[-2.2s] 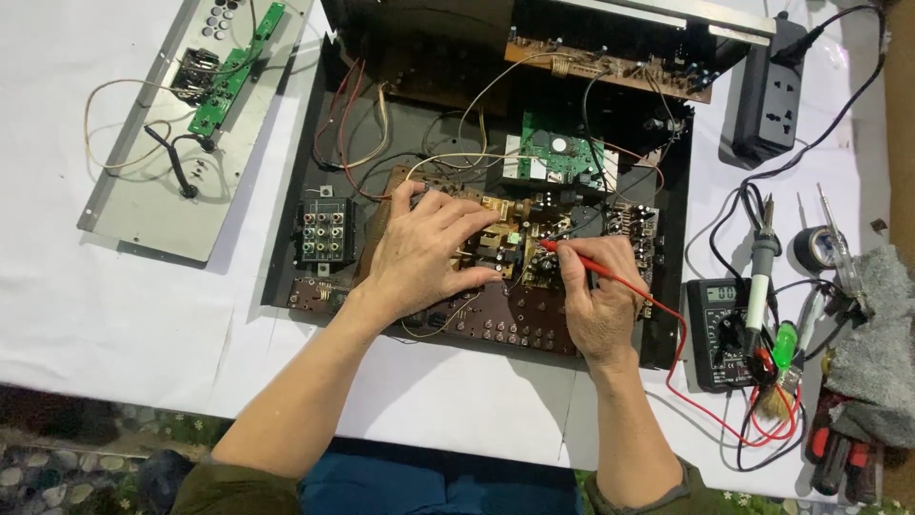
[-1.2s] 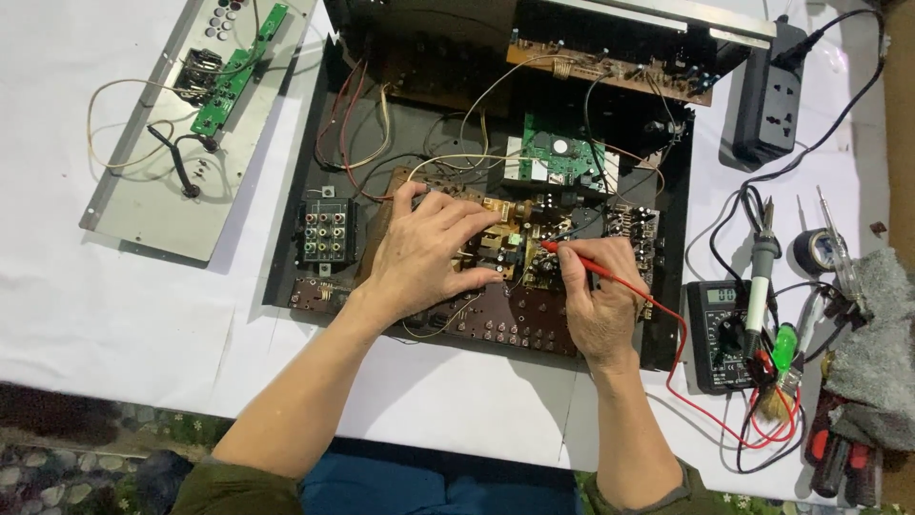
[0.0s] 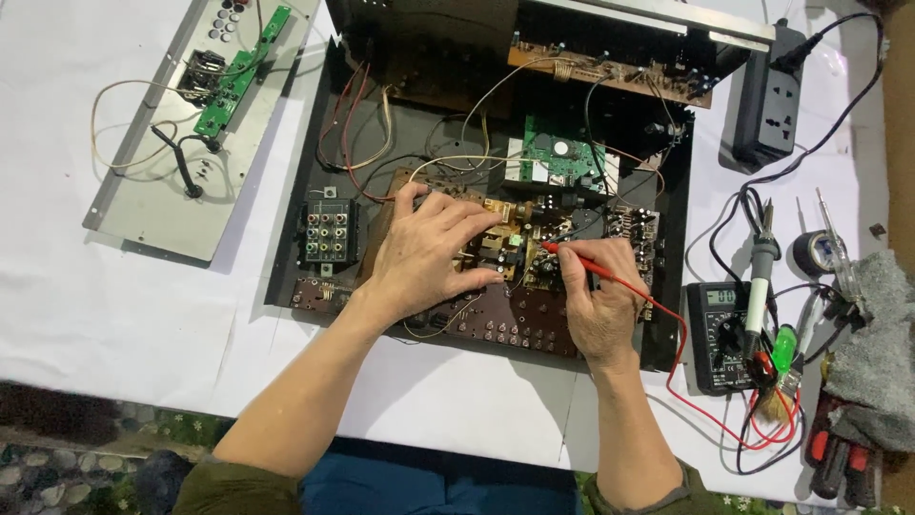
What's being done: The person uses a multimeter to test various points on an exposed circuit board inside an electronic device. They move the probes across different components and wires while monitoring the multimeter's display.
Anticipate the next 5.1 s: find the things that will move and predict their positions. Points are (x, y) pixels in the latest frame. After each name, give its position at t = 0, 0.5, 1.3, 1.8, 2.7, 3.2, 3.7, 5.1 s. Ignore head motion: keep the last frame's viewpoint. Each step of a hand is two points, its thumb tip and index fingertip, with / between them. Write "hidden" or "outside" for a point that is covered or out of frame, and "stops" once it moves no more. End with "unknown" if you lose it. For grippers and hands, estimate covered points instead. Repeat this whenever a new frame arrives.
red multimeter probe: (583, 263) (584, 264) (583, 263) (583, 265) (563, 271) (554, 277) stops
right hand: (564, 246)/(559, 248) (566, 245)/(560, 249) (565, 247)/(560, 248) (562, 248)/(558, 249) (545, 258)/(536, 254) (535, 268)/(528, 262) (533, 268)/(526, 264) (539, 270)/(527, 271)

